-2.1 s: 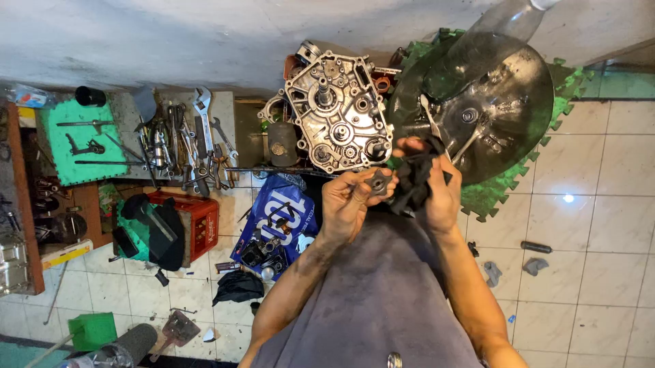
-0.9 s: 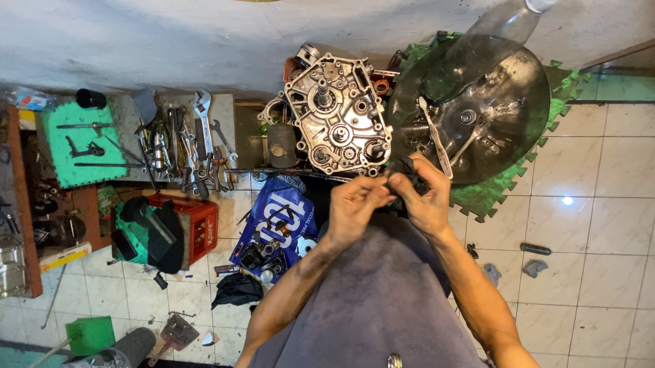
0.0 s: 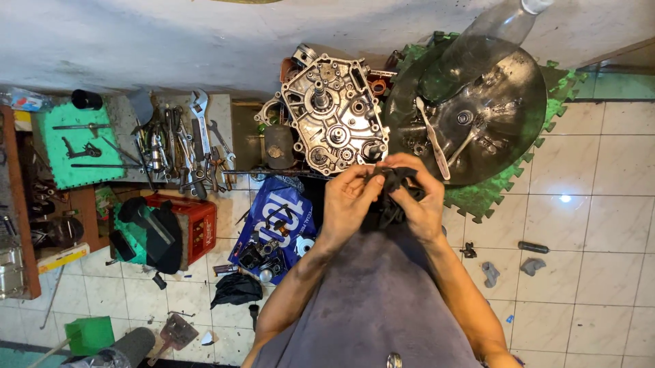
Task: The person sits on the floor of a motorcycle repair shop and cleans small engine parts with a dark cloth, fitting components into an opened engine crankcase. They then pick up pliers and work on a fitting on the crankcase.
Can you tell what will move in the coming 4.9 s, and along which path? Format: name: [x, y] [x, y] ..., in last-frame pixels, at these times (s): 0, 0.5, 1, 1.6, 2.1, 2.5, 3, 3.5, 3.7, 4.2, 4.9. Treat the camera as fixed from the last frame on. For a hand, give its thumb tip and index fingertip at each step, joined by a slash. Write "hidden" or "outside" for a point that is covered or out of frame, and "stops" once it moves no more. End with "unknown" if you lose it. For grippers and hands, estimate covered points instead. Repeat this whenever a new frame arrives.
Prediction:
small star-shaped metal cam plate: hidden hidden hidden hidden hidden [328, 169] [381, 176] [392, 183] [389, 187] [380, 187] [377, 185]
dark cloth rag: [394, 190] [400, 194] [391, 191] [388, 194] [441, 172] [408, 196] [404, 200] [410, 200] [410, 200] [414, 198] [398, 198]
left hand: [380, 180]/[381, 174] [385, 199]/[384, 194] [375, 190]/[369, 188] [370, 192]/[367, 187] [327, 179]/[328, 173] [328, 170]/[328, 163] [369, 177]/[374, 165] [384, 190]/[393, 174] [383, 195]/[391, 176] [366, 184]/[389, 176] [384, 196]/[393, 198]
right hand: [396, 183]/[393, 165] [395, 185]/[396, 190] [383, 187]/[384, 180] [383, 191]/[383, 179] [435, 164]/[437, 161] [413, 185]/[403, 197] [390, 194]/[388, 189] [397, 193]/[401, 187] [396, 196]/[398, 188] [409, 200]/[421, 179] [387, 196]/[392, 183]

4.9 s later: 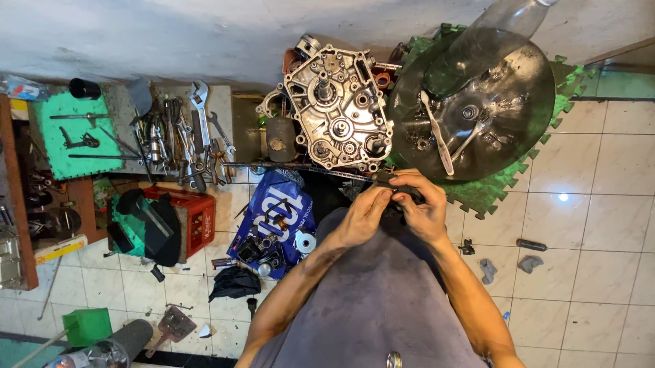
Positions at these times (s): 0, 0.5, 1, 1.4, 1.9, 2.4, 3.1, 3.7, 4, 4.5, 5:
small star-shaped metal cam plate: [381, 182] [386, 182] [391, 181] [394, 181] [372, 191] [377, 198] hidden hidden hidden [361, 182] [369, 188]
dark cloth rag: [402, 195] [397, 188] [397, 190] [409, 176] [398, 202] [395, 206] [388, 200] [397, 193] [397, 194] [407, 180] [393, 194]
left hand: [388, 193]/[396, 195] [383, 191]/[393, 180] [382, 180]/[395, 173] [399, 195]/[397, 190] [367, 191]/[377, 194] [367, 195]/[369, 189] [371, 204]/[378, 196] [376, 197]/[380, 190] [377, 199]/[382, 194] [350, 187]/[353, 179] [357, 188]/[366, 183]
right hand: [391, 193]/[396, 180] [390, 188]/[392, 174] [413, 170]/[398, 168] [400, 160]/[397, 158] [384, 198]/[384, 182] [385, 201]/[389, 195] [391, 216]/[387, 212] [390, 192]/[400, 186] [387, 197]/[398, 190] [406, 171]/[413, 164] [379, 187]/[382, 179]

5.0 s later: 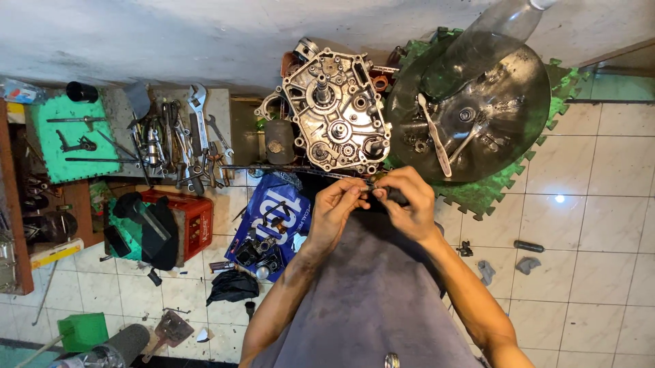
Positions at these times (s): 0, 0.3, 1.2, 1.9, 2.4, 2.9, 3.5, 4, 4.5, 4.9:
small star-shaped metal cam plate: [367, 191] [357, 189] [306, 171] [308, 172] [313, 163] [321, 155] [320, 152] [321, 156] [320, 159] [311, 167]
dark cloth rag: [391, 197] [376, 207] [335, 167] [334, 166] [365, 194] [361, 200] [364, 199] [365, 199] [364, 196] [344, 172]
left hand: [355, 190]/[364, 186] [361, 208]/[350, 180] [310, 179]/[294, 161] [313, 181]/[299, 163] [315, 173]/[304, 155] [321, 165]/[312, 145] [323, 161]/[310, 145] [322, 165]/[308, 148] [322, 170]/[309, 153] [318, 175]/[302, 162]
right hand: [377, 190]/[380, 182] [365, 192]/[366, 194] [333, 171]/[342, 157] [330, 165]/[341, 156] [359, 192]/[359, 178] [351, 201]/[351, 194] [353, 199]/[354, 191] [353, 197]/[354, 190] [353, 195]/[354, 188] [336, 170]/[342, 161]

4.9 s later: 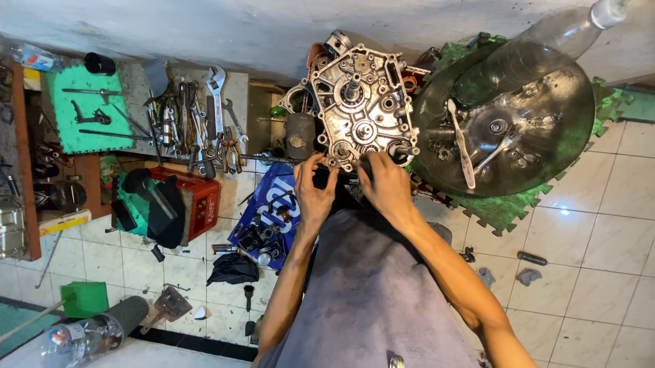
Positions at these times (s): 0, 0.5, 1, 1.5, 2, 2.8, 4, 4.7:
small star-shaped metal cam plate: [332, 162] [332, 160] [340, 152] [330, 148] [341, 151] [335, 154] hidden hidden
dark cloth rag: [365, 171] [357, 160] [360, 157] [360, 155] [359, 156] [368, 162] [368, 189] [372, 185]
left hand: [337, 171]/[322, 155] [335, 170]/[321, 154] [339, 164]/[330, 146] [332, 158]/[320, 136] [342, 162]/[333, 138] [335, 164]/[324, 148] [356, 188]/[359, 182] [351, 178]/[364, 183]
right hand: [358, 167]/[365, 159] [348, 158]/[364, 148] [354, 154]/[369, 148] [352, 156]/[367, 149] [352, 157]/[367, 144] [363, 162]/[364, 147] [365, 188]/[362, 172] [371, 181]/[369, 174]

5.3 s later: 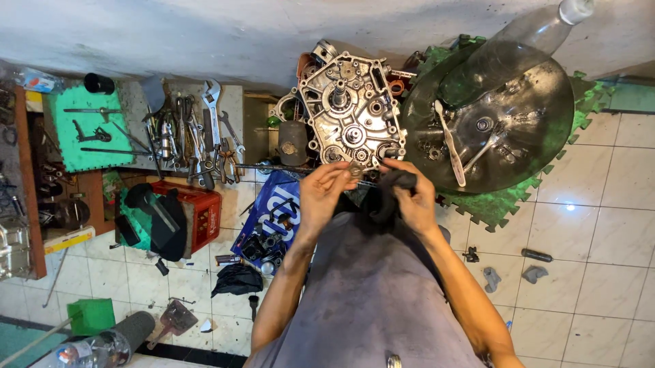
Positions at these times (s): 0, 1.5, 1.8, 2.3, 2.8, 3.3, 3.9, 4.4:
dark cloth rag: [390, 191] [371, 191] [370, 191] [374, 189] [371, 187] [369, 189] [341, 196] [289, 205]
left hand: [347, 173]/[349, 163] [357, 188]/[361, 190] [356, 188]/[359, 194] [360, 183]/[363, 179] [356, 178]/[361, 177] [349, 179]/[358, 182] [326, 201]/[329, 189] [276, 204]/[279, 194]
right hand: [391, 183]/[386, 167] [376, 194]/[375, 185] [369, 198]/[369, 182] [374, 192]/[372, 177] [372, 192]/[372, 173] [373, 191]/[369, 174] [346, 200]/[333, 182] [301, 204]/[276, 187]

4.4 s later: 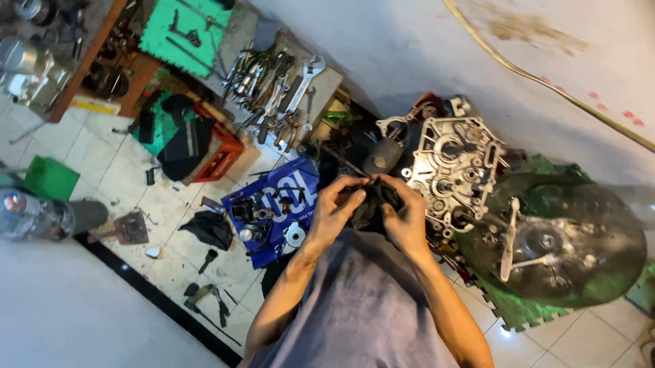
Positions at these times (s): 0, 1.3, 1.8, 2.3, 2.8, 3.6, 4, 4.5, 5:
dark cloth rag: [376, 200] [261, 110] [274, 117] [289, 135] [295, 139] [287, 139] [303, 137] [380, 157] [445, 175]
left hand: [364, 192]/[367, 185] [268, 130]/[273, 125] [276, 129]/[276, 119] [257, 110]/[258, 108] [226, 67]/[222, 74] [232, 87]/[234, 86] [301, 146]/[313, 143] [388, 128]/[393, 129] [447, 163]/[435, 170]
right hand: [385, 207]/[378, 178] [274, 114]/[263, 98] [281, 121]/[268, 111] [284, 138]/[279, 135] [286, 141]/[286, 141] [278, 142]/[275, 139] [289, 113]/[288, 103] [396, 129]/[421, 102] [453, 178]/[455, 157]

